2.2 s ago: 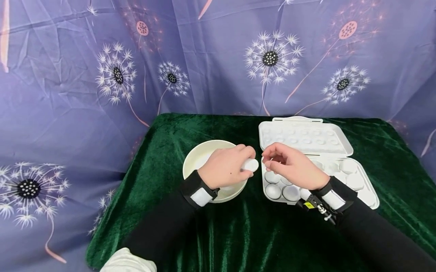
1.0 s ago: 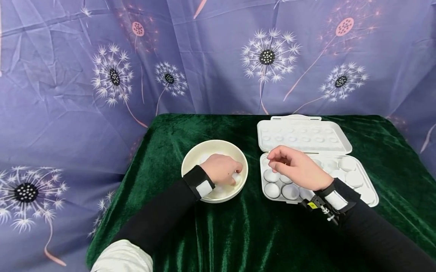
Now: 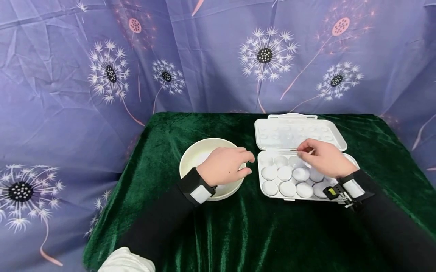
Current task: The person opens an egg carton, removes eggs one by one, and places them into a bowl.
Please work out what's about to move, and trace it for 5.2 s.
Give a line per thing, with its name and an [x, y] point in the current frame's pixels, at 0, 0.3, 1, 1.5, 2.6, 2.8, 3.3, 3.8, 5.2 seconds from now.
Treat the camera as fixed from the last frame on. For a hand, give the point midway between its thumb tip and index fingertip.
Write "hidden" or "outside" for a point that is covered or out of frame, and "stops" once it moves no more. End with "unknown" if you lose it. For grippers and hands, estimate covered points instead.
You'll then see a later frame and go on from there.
white egg: hidden hidden [340, 162] [342, 153] [265, 163] [259, 163] [248, 168] [235, 172] hidden
left hand: [254, 167] [261, 172] [258, 174] [254, 169] [262, 167] [260, 165] [247, 168] [234, 173] [250, 173]
right hand: [301, 153] [328, 149] [341, 160] [337, 152] [270, 161] [264, 161] [258, 163] [268, 164] [278, 167]

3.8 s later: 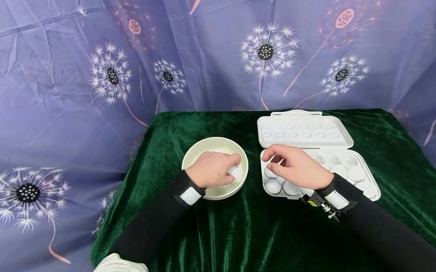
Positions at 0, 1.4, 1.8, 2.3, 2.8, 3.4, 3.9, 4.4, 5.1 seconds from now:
white egg: [271, 172] [271, 172] [271, 172] [271, 171] [271, 172] [271, 166] [260, 168] [255, 167] [241, 167]
left hand: [235, 172] [250, 172] [262, 178] [263, 182] [263, 182] [260, 175] [262, 167] [259, 166] [245, 168]
right hand: [269, 163] [279, 166] [275, 168] [276, 171] [273, 172] [272, 163] [264, 163] [260, 162] [263, 165]

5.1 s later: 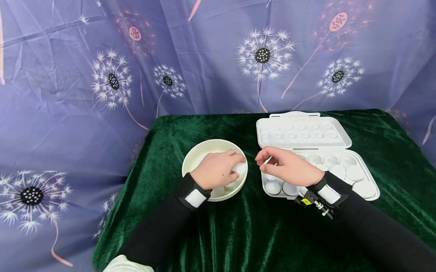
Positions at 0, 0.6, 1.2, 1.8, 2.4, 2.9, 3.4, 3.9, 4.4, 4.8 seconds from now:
white egg: [284, 174] [284, 174] [284, 174] [284, 174] [284, 174] [284, 172] [282, 165] [262, 169] [255, 168] [253, 163]
left hand: [243, 169] [239, 178] [239, 172] [259, 178] [261, 180] [261, 180] [260, 176] [265, 169] [262, 168] [260, 164]
right hand: [261, 165] [265, 168] [267, 169] [275, 170] [284, 170] [285, 173] [280, 164] [267, 163] [260, 162] [260, 159]

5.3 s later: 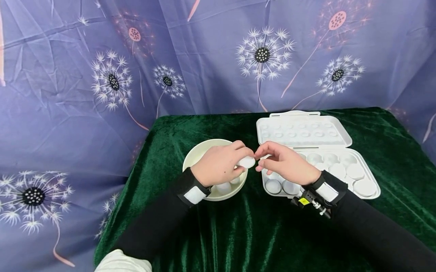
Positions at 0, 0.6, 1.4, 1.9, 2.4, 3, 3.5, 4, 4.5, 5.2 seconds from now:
white egg: [246, 162] [239, 165] [234, 164] hidden hidden hidden hidden hidden hidden hidden
white egg: hidden hidden hidden [299, 173] [299, 173] [300, 171] [301, 170] [292, 166] [267, 166] [255, 169]
left hand: [249, 163] [243, 167] [241, 166] [254, 172] [259, 176] [258, 174] [257, 175] [258, 174] [265, 169] [259, 169]
right hand: [261, 160] [270, 162] [281, 148] [287, 157] [292, 166] [299, 172] [300, 170] [289, 164] [271, 161] [262, 163]

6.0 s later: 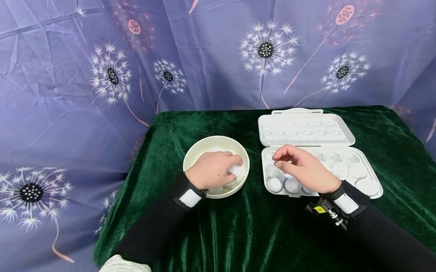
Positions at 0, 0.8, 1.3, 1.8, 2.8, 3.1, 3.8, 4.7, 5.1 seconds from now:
white egg: hidden hidden hidden [322, 170] [319, 169] [320, 168] [285, 164] [258, 172] [244, 163]
left hand: [238, 171] [238, 175] [232, 172] [245, 172] [259, 180] [257, 179] [260, 175] [264, 173] [249, 167]
right hand: [278, 161] [286, 163] [289, 164] [317, 158] [316, 169] [317, 166] [286, 160] [266, 173] [270, 169]

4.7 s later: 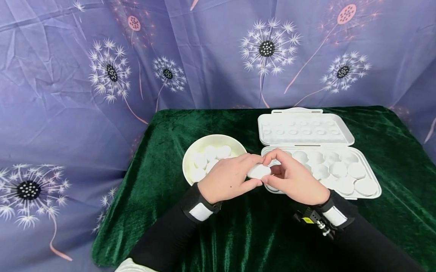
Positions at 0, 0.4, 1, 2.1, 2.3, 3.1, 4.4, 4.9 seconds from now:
white egg: [259, 172] [244, 162] [230, 162] [225, 169] stops
white egg: [339, 169] [339, 169] [339, 169] [339, 169] [339, 169] [339, 169] [334, 163] [291, 165]
left hand: [264, 172] [249, 166] [233, 165] [227, 167] [233, 169] [269, 185] [255, 183] [256, 178]
right hand: [266, 172] [270, 169] [272, 170] [279, 170] [289, 169] [339, 161] [333, 164] [292, 164]

